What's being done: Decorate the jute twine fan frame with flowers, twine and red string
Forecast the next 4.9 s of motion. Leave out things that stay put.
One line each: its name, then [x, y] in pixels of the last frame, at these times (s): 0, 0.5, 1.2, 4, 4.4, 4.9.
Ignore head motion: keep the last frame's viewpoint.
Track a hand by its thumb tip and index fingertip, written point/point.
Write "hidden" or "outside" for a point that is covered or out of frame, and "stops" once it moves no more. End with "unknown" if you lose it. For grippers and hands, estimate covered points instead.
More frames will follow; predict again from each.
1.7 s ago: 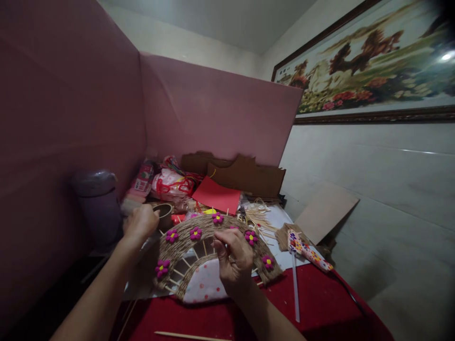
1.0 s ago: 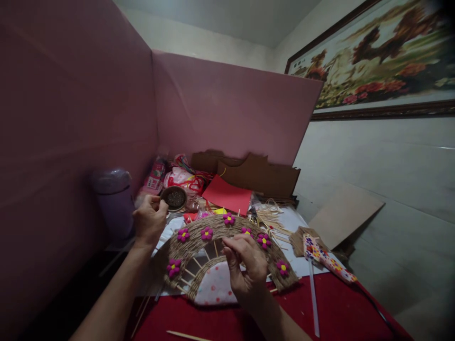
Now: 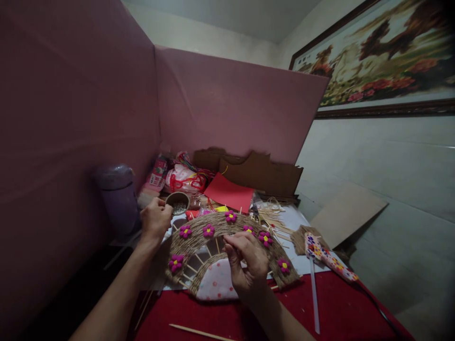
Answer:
right hand: [230, 247]/[224, 239] [231, 247]/[225, 240] [227, 247]/[222, 241] [224, 263]/[216, 219] [221, 279]/[214, 220] [229, 246]/[221, 204]

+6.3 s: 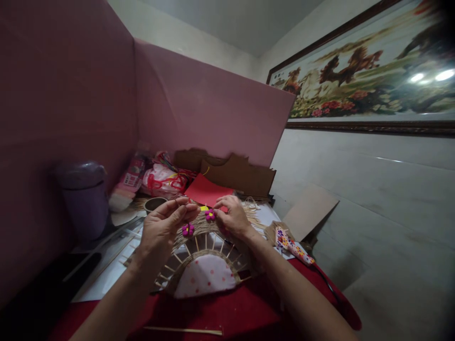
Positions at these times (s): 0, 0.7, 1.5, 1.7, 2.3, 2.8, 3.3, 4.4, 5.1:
short piece of jute twine: [190, 220] [196, 211] stops
right hand: [216, 209]/[214, 211] [215, 207]/[214, 210] [215, 207]/[215, 210] [214, 209]/[215, 212] [215, 206]/[214, 210] [214, 205]/[216, 208] [210, 209]/[211, 203] [210, 210]/[208, 202] [211, 201]/[208, 203]

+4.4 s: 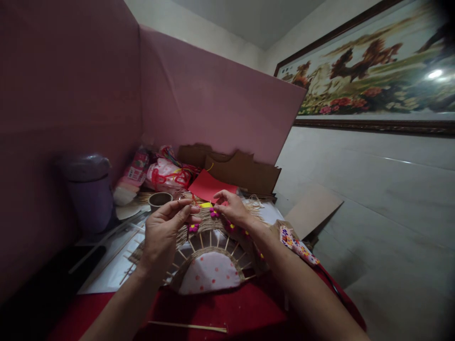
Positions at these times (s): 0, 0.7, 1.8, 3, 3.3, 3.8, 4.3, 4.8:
short piece of jute twine: [202, 208] [202, 208] [201, 232] [203, 213] stops
left hand: [194, 205]/[191, 201] [194, 205]/[192, 201] [197, 208]/[196, 203] [197, 213]/[199, 211] [195, 214]/[198, 212] [193, 212]/[195, 210] stops
right hand: [215, 207]/[213, 198] [217, 198]/[213, 199] [205, 245]/[203, 237] [209, 221]/[208, 221] [207, 219]/[208, 219] [219, 221]/[213, 220] [214, 221]/[204, 219] [214, 219]/[209, 218]

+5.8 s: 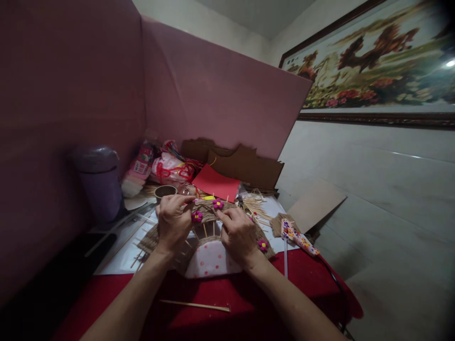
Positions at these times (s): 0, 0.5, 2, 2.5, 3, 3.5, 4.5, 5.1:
short piece of jute twine: [205, 206] [201, 202] [197, 202] [197, 203] [195, 193] [203, 195] [199, 195] [196, 195]
left hand: [191, 202]/[196, 200] [191, 202]/[195, 201] [187, 205]/[189, 204] [185, 208]/[186, 208] [195, 197]/[195, 194] [207, 194]/[203, 192] [204, 192]/[199, 194] [194, 195]/[191, 193]
right hand: [222, 222]/[214, 212] [213, 217]/[207, 207] [209, 200]/[203, 198] [221, 198]/[215, 195] [204, 194]/[197, 193] [201, 200]/[200, 203] [203, 199]/[197, 199] [208, 201]/[198, 193]

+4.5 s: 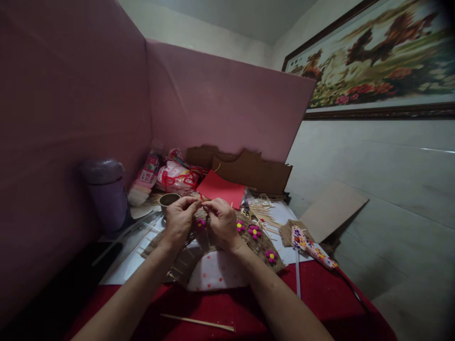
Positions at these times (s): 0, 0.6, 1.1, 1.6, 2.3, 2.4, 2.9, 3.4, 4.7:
short piece of jute twine: [201, 203] [198, 203] [200, 206] [200, 207] [196, 208] [197, 209] [199, 214] stops
left hand: [205, 200]/[201, 202] [195, 204]/[193, 201] [186, 211]/[188, 208] [183, 211]/[188, 208] stops
right hand: [205, 206]/[200, 207] [210, 209]/[201, 201] [218, 202]/[213, 196] [218, 207]/[212, 198] [211, 216]/[205, 202] [216, 213]/[211, 201] [216, 220]/[212, 213] [212, 218]/[210, 219] [214, 223]/[205, 216]

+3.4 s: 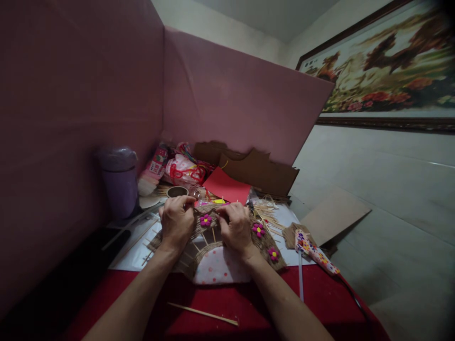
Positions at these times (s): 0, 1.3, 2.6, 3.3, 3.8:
right hand: [220, 214]/[218, 214] [223, 219]/[214, 211] [228, 213]/[222, 206] [297, 269]/[300, 263] [304, 273]/[302, 267]

